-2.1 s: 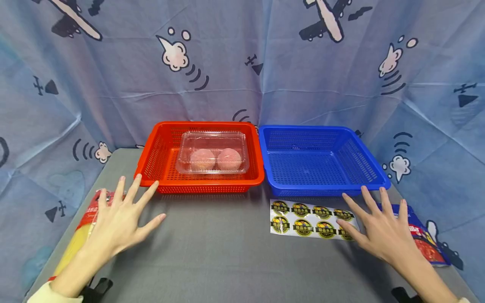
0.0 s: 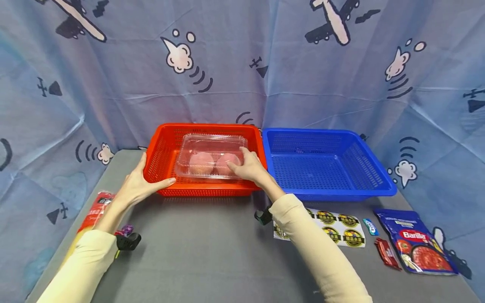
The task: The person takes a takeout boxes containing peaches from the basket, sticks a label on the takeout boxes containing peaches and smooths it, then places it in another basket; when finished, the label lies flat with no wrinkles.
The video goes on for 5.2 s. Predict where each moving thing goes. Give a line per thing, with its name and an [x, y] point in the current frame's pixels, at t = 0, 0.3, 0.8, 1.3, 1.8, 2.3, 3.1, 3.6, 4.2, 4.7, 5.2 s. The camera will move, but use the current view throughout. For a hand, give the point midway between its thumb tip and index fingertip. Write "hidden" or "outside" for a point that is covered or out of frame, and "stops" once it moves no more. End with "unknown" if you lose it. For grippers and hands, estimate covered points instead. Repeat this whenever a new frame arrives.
clear plastic box of peaches: [212, 157] [212, 157] [208, 157] [204, 154] [206, 147] [204, 152] [209, 203] [210, 230] [213, 234] stops
right hand: [243, 155] [244, 155] [239, 163] [237, 152] [243, 145] [251, 151] [265, 200] [262, 224] [261, 231] [261, 232] [268, 224]

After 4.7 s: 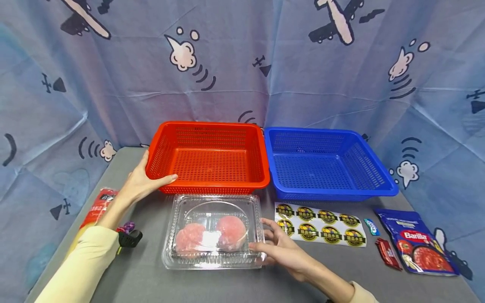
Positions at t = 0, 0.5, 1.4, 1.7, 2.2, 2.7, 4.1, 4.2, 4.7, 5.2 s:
round black and gold label: [285, 228] [285, 228] [285, 228] [285, 228] [285, 228] [284, 227] [285, 225] [285, 224] [284, 219] [273, 217]
left hand: [169, 160] [166, 161] [183, 208] [193, 220] [199, 223] stops
right hand: [263, 231] [270, 223] [293, 217] [292, 222] [291, 228] [290, 228] [290, 226] [289, 226] [287, 221] [276, 218]

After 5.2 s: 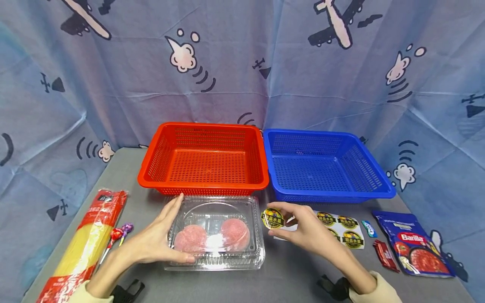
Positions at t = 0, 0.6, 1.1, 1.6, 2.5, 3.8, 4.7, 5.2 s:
round black and gold label: [273, 219] [238, 215] [215, 215] [210, 216] [208, 221] stops
right hand: [275, 220] [243, 217] [218, 217] [209, 218] [213, 218] [211, 224] [226, 225] [230, 227]

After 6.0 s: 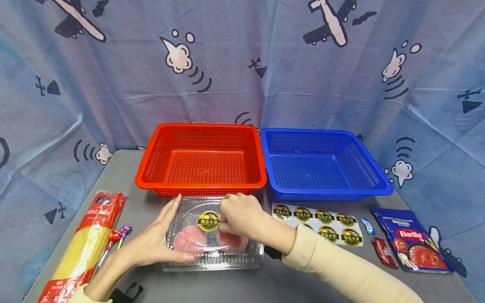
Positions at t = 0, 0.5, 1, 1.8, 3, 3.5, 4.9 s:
clear plastic box of peaches: [213, 234] [213, 234] [213, 234] [213, 234] [214, 234] [214, 235] [269, 181]
round black and gold label: [208, 221] [208, 221] [208, 221] [208, 221] [209, 221] [210, 223] [265, 168]
right hand: [237, 225] [229, 227] [232, 229] [300, 189] [384, 180] stops

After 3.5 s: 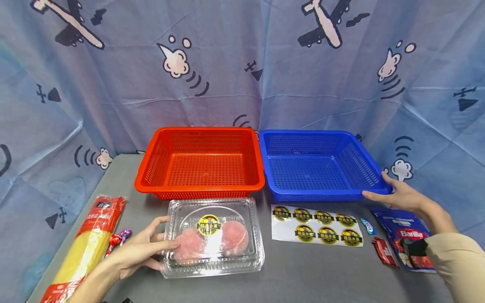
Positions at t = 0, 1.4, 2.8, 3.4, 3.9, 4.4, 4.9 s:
clear plastic box of peaches: [213, 237] [266, 182] [302, 162] [305, 166] stops
round black and gold label: [208, 225] [262, 169] [310, 156] [308, 158] stops
left hand: [185, 228] [231, 179] [296, 157] [296, 167] [296, 174] [293, 165] [287, 175]

